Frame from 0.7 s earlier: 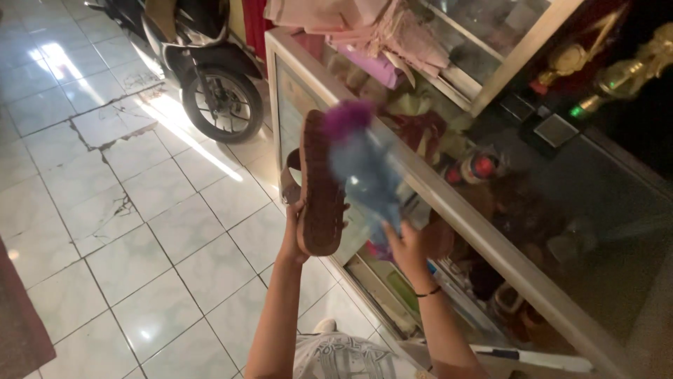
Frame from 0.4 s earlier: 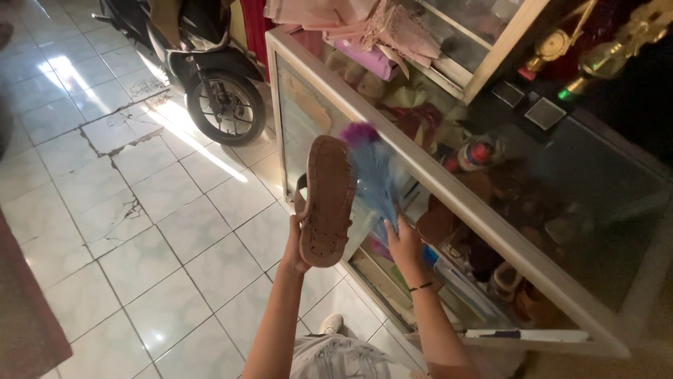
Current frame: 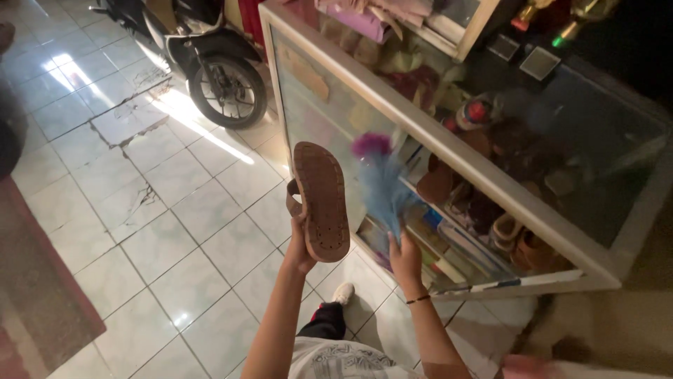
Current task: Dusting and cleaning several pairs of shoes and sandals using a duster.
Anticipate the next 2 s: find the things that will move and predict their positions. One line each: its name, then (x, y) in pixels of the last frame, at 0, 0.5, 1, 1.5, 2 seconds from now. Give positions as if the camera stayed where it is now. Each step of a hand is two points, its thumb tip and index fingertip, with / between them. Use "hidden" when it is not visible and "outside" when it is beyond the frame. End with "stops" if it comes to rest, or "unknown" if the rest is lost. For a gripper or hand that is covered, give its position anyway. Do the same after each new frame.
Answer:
brown sandal: (321, 202) (304, 227) (282, 206) (249, 187) (236, 191)
blue and purple feather duster: (384, 194) (378, 240) (346, 226) (303, 216) (335, 151)
left hand: (300, 213)/(322, 208) (306, 246)/(305, 233) (289, 253)/(256, 222) (254, 236)/(219, 198) (238, 234)/(208, 191)
right hand: (386, 234)/(391, 229) (385, 282)/(392, 267) (387, 258)/(384, 238) (350, 232)/(338, 217) (369, 184)/(373, 167)

